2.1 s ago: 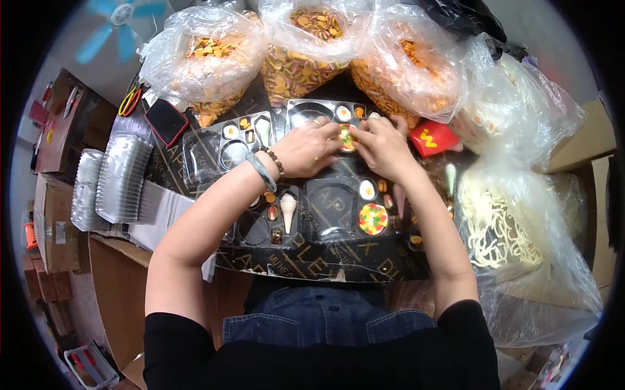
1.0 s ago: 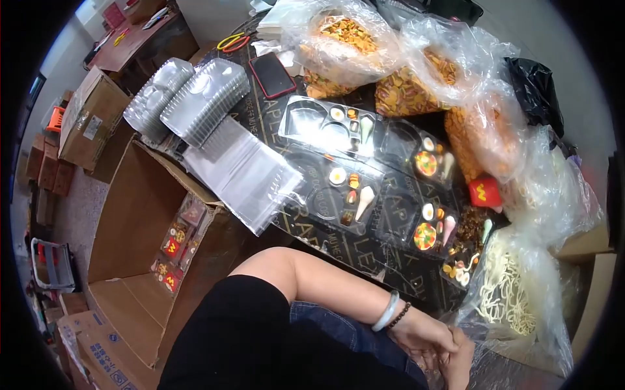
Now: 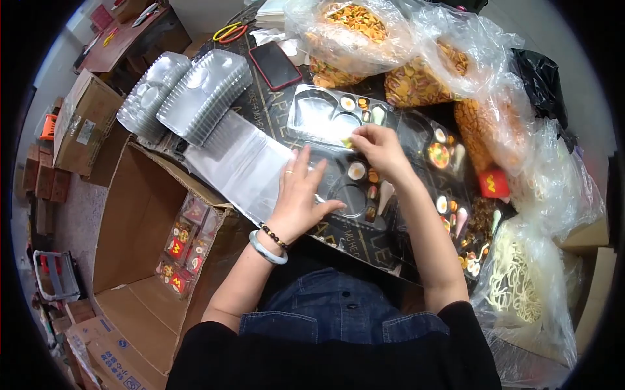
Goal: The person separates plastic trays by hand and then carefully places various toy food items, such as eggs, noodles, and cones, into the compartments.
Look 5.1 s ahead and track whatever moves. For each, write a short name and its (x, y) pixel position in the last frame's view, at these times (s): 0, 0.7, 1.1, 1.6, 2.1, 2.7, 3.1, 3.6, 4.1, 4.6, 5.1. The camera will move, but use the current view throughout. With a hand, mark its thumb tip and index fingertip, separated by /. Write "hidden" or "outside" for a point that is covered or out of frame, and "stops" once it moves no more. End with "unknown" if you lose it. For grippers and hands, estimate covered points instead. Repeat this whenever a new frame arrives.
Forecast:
single toy pizza slice: (348, 142) (345, 119) (350, 121) (350, 121) (350, 121) (350, 121) hidden hidden hidden hidden hidden
handful of toy pizza slices: hidden hidden hidden hidden (344, 110) (319, 112) (319, 109) (320, 105) (327, 112) (329, 114) (332, 117)
left hand: (337, 203)/(323, 162) (320, 137)/(318, 133) (338, 73)/(340, 60) (335, 106)/(331, 91) (324, 89)/(347, 91) (327, 115)/(325, 109) (317, 118)/(314, 115) (334, 117)/(332, 111) (337, 119)/(337, 116) (334, 126)/(336, 121) (331, 120)/(333, 115)
right hand: (349, 135)/(348, 137) (351, 117)/(349, 118) (365, 39)/(364, 36) (364, 37)/(364, 36) (338, 112)/(338, 91) (360, 120)/(359, 119) (368, 129)/(364, 129) (355, 119)/(351, 120) (363, 119)/(357, 116) (361, 121)/(353, 118) (360, 124)/(356, 123)

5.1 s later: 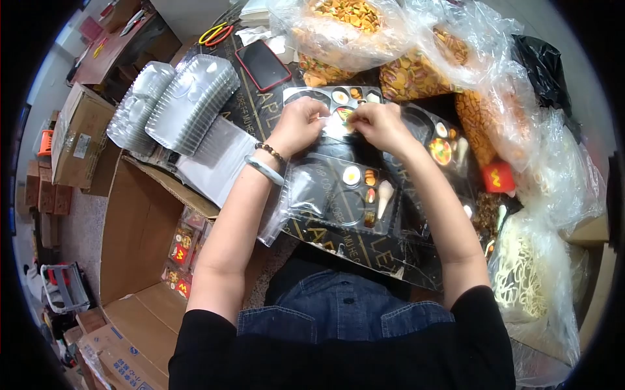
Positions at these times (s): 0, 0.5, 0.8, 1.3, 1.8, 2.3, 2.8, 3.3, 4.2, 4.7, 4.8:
left hand: (323, 121)/(326, 114) (339, 126)/(341, 101) (330, 122)/(333, 112) (327, 113)/(328, 110) (333, 118)/(332, 114) (335, 117)/(334, 111) (333, 117)/(328, 113) (332, 118)/(328, 116) (335, 117)/(329, 116) (338, 122)/(329, 119) (338, 124)/(329, 119)
right hand: (355, 123)/(351, 122) (335, 115)/(335, 111) (344, 108)/(344, 111) (349, 113)/(351, 112) (349, 125)/(348, 123) (339, 115)/(339, 115) (355, 123)/(355, 120) (358, 121)/(355, 118) (340, 125)/(349, 124) (357, 126)/(357, 121) (360, 124)/(361, 119)

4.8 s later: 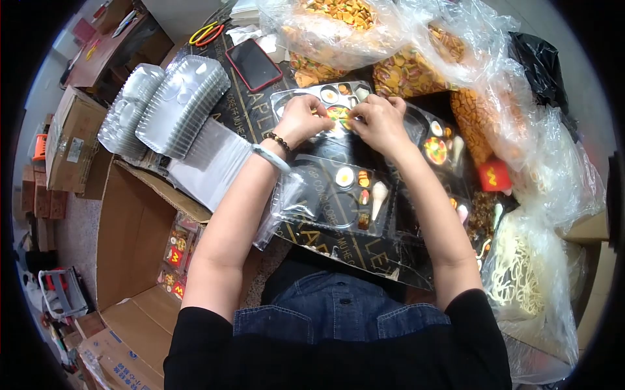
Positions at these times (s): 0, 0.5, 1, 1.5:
left hand: (331, 124)/(321, 119) (329, 117)/(328, 99) (326, 116)/(330, 109) (331, 121)/(325, 118)
right hand: (353, 123)/(354, 119) (342, 114)/(340, 107) (348, 113)/(347, 107) (353, 119)/(351, 116)

